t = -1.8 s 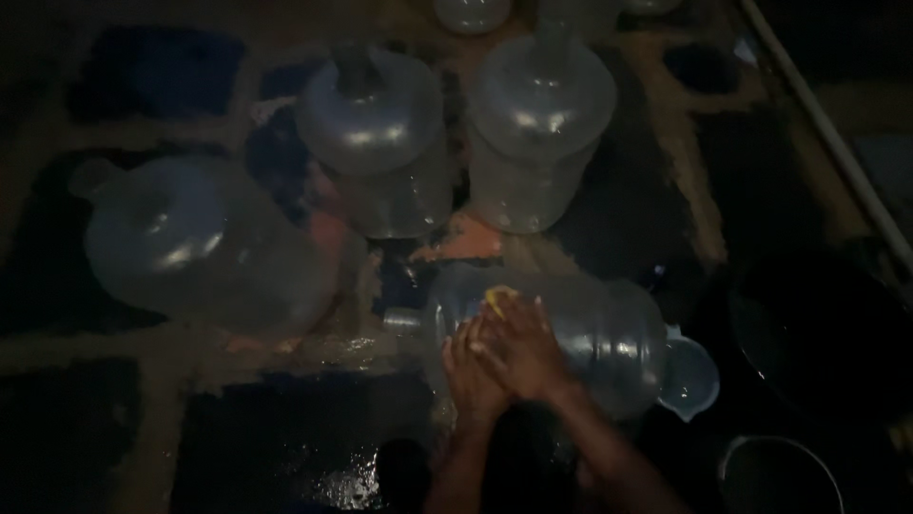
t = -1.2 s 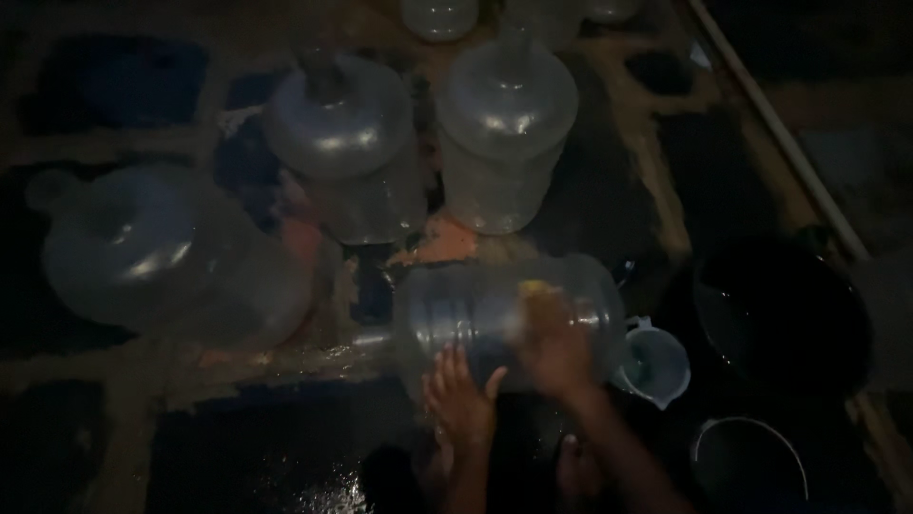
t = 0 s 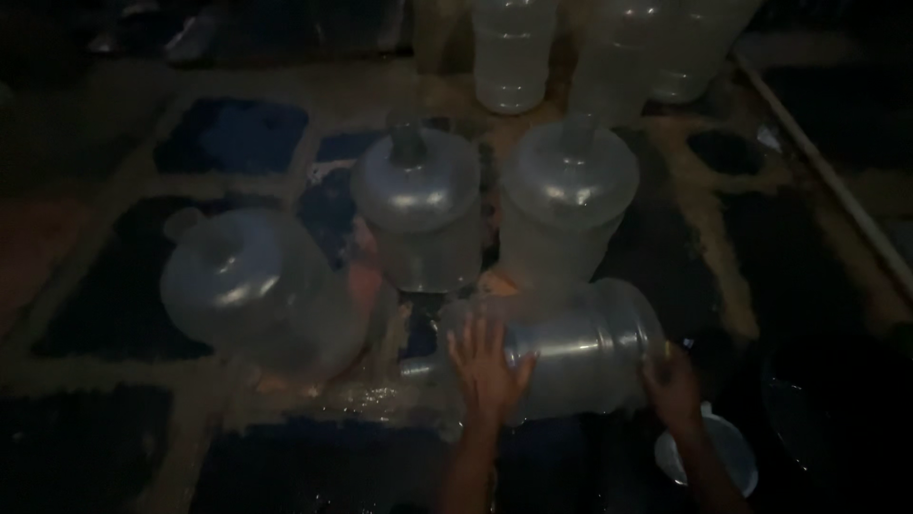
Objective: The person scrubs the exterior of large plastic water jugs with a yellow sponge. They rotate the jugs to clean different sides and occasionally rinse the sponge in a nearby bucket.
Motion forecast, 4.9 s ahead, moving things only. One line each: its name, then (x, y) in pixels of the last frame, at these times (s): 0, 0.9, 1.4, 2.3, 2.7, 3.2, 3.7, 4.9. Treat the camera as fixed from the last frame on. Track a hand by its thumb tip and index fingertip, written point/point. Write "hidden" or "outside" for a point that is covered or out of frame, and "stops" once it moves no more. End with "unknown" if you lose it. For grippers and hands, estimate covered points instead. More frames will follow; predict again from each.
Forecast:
large clear plastic water jug: (549, 351) (556, 368) (562, 387) (544, 383) (566, 376) (562, 395) (559, 396) (543, 380)
yellow sponge: hidden (517, 355) (623, 359) (629, 344) (550, 355) (555, 369) (508, 345) (479, 338)
left hand: (534, 357)/(498, 323) (543, 430)/(510, 386) (539, 456)/(524, 405) (514, 416)/(477, 350) (526, 435)/(489, 374) (560, 408)/(558, 374) (534, 373)/(506, 339) (514, 363)/(477, 333)
right hand: (645, 362)/(658, 349) (511, 403)/(520, 358) (606, 386)/(620, 352) (596, 377)/(618, 342) (542, 391)/(553, 359) (583, 379)/(594, 360) (640, 368)/(674, 369) (630, 398)/(662, 386)

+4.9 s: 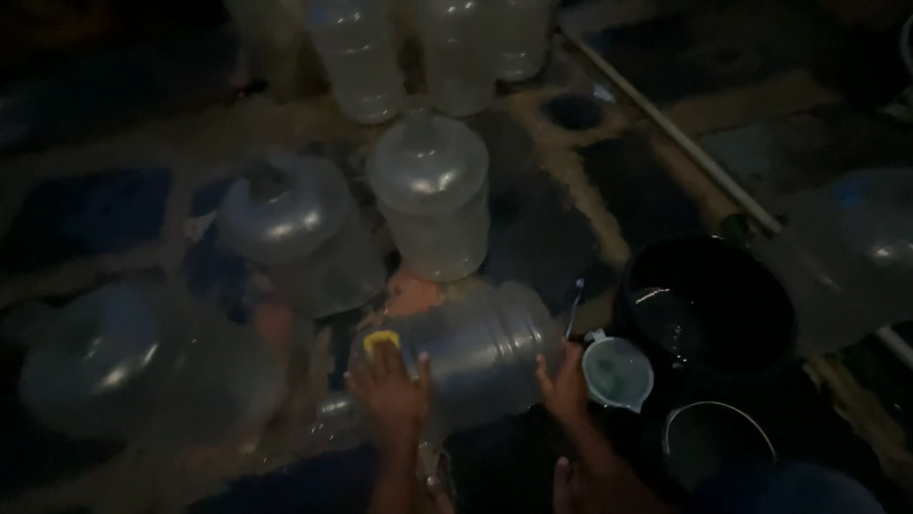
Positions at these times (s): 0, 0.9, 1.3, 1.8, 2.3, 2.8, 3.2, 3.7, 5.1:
large clear plastic water jug: (456, 364) (461, 360) (468, 371) (467, 375) (474, 367) (461, 364) (453, 379) (469, 383) (455, 384)
yellow sponge: (382, 346) (500, 336) (429, 356) (387, 347) (381, 343) (383, 349) (425, 337) (357, 363) (426, 344)
left hand: (420, 357)/(381, 341) (503, 371)/(497, 346) (444, 386)/(438, 369) (418, 358)/(403, 339) (433, 360)/(397, 336) (417, 375)/(389, 353) (461, 356)/(442, 342) (390, 347)/(367, 352) (469, 372)/(437, 345)
right hand: (538, 353)/(564, 334) (547, 342)/(572, 330) (529, 330)/(558, 324) (552, 357)/(582, 347) (550, 359)/(582, 349) (616, 340)/(619, 339) (485, 341)/(473, 335) (531, 321)/(563, 326) (630, 364)/(633, 366)

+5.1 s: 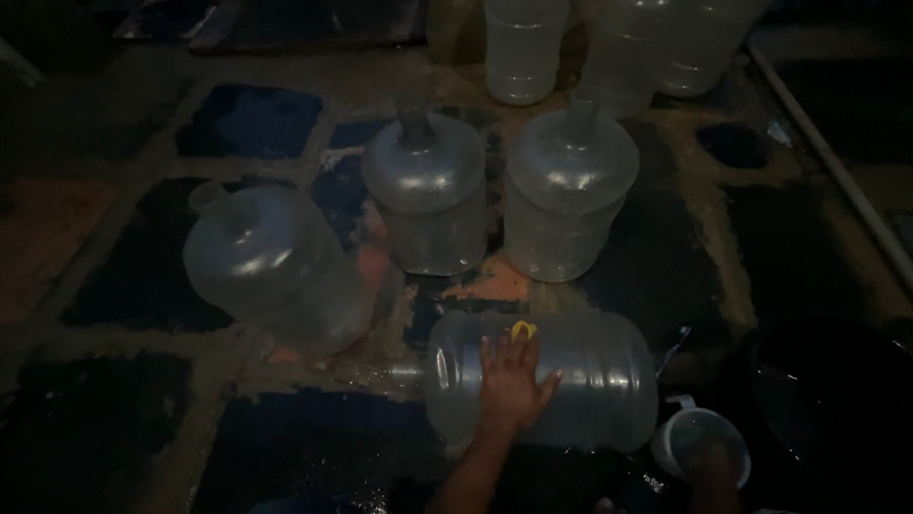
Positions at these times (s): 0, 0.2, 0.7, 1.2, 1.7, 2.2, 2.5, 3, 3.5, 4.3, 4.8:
large clear plastic water jug: (539, 381) (535, 381) (540, 370) (526, 373) (522, 372) (515, 371) (527, 379) (537, 373) (558, 379) (545, 381) (540, 381)
yellow sponge: (522, 333) (519, 335) (498, 311) (596, 333) (597, 345) (543, 352) (586, 322) (613, 318) (606, 320) (596, 324) (578, 342)
left hand: (559, 375)/(531, 338) (551, 370)/(528, 334) (521, 351)/(506, 338) (624, 376)/(601, 341) (619, 403)/(601, 354) (539, 374)/(526, 343) (559, 397)/(535, 348) (564, 423)/(541, 371) (546, 376)/(511, 334) (534, 387)/(490, 342) (538, 400)/(494, 356)
right hand: (723, 428)/(724, 431) (741, 403)/(727, 396) (586, 339)/(610, 320) (620, 373)/(648, 359) (625, 396)/(641, 395) (552, 381)/(555, 352) (585, 331)/(602, 314) (621, 329)/(622, 317) (713, 415)/(716, 406) (589, 337)/(597, 330) (594, 361)/(600, 351)

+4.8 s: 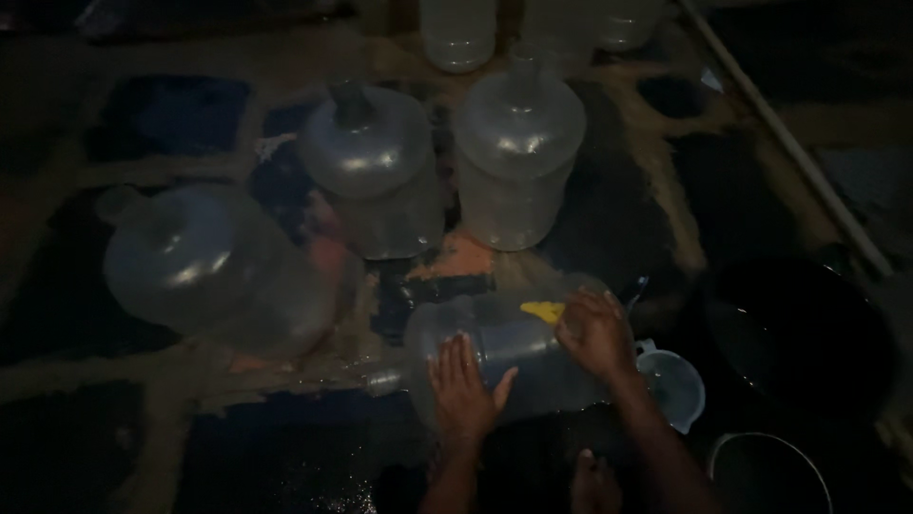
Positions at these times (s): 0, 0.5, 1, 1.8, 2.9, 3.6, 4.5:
large clear plastic water jug: (514, 356) (520, 358) (522, 359) (525, 359) (516, 320) (564, 310) (491, 334)
yellow sponge: (546, 311) (571, 321) (490, 370) (483, 325) (568, 296) (623, 251) (537, 282)
left hand: (514, 375)/(465, 338) (470, 379)/(434, 368) (445, 366)/(419, 354) (451, 367)/(422, 354) (450, 283)/(414, 260) (602, 280)/(559, 234) (400, 315)/(378, 314)
right hand: (564, 328)/(568, 318) (582, 325)/(594, 300) (484, 403)/(485, 391) (484, 338)/(484, 325) (577, 308)/(579, 296) (617, 256)/(630, 239) (560, 304)/(553, 282)

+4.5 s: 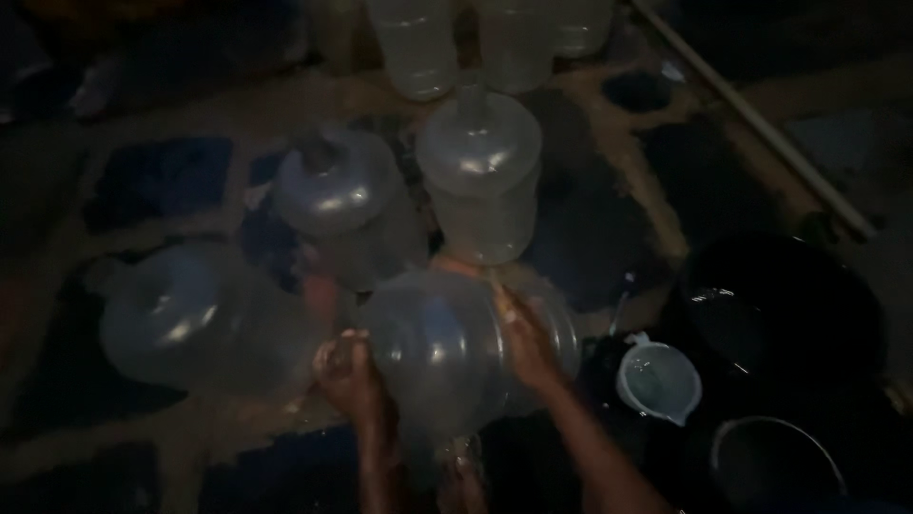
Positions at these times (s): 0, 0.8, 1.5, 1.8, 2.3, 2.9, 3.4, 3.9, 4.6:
large clear plastic water jug: (459, 350) (461, 382) (504, 334) (500, 334) (499, 333) (495, 328) (475, 323) (475, 314) (468, 368)
yellow sponge: (501, 294) hidden hidden hidden (553, 394) (543, 399) (542, 329) (541, 268) (504, 291)
left hand: (368, 342)/(349, 343) (343, 371)/(336, 355) (544, 290)/(494, 262) (546, 278)/(504, 248) (530, 269)/(486, 243) (535, 275)/(486, 248) (509, 295)/(473, 251) (490, 278)/(467, 254) (439, 367)/(423, 328)
right hand: (523, 312)/(518, 292) (550, 321)/(549, 306) (506, 380)/(529, 333) (554, 311)/(554, 280) (541, 395)/(553, 373) (529, 396)/(529, 377) (654, 352)/(649, 352) (561, 286)/(556, 270) (521, 297)/(512, 297)

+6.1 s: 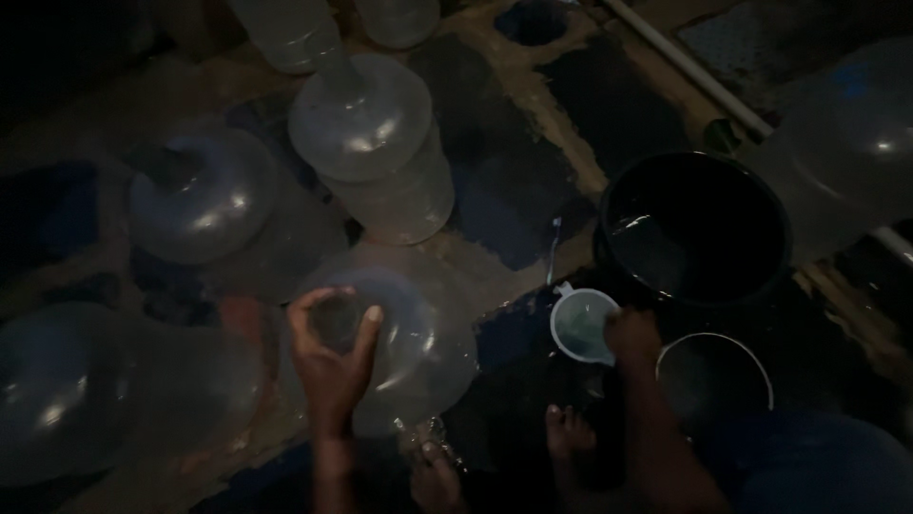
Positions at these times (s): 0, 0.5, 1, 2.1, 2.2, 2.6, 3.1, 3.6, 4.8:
large clear plastic water jug: (388, 343) (384, 349) (387, 343) (331, 322) (339, 375) (384, 338) (439, 201) (430, 107) (342, 139)
yellow sponge: hidden (610, 203) (415, 183) hidden hidden hidden hidden (465, 355) hidden
translucent plastic mug with spout: (588, 324) (515, 233) (294, 149) (530, 441) stops
left hand: (380, 308)/(340, 286) (421, 299)/(385, 259) (436, 264)/(403, 229) (157, 324)/(82, 312) (143, 315)/(81, 302) (178, 307)/(140, 275) (379, 367)/(382, 319) (431, 301)/(437, 259) (395, 290)/(419, 253)
right hand: (606, 316)/(619, 318) (578, 228)/(587, 178) (417, 183)/(371, 115) (504, 294)/(493, 301) (500, 297)/(490, 309) (574, 255)/(572, 277) outside/(653, 32) (491, 282)/(490, 295) (453, 305)/(451, 310)

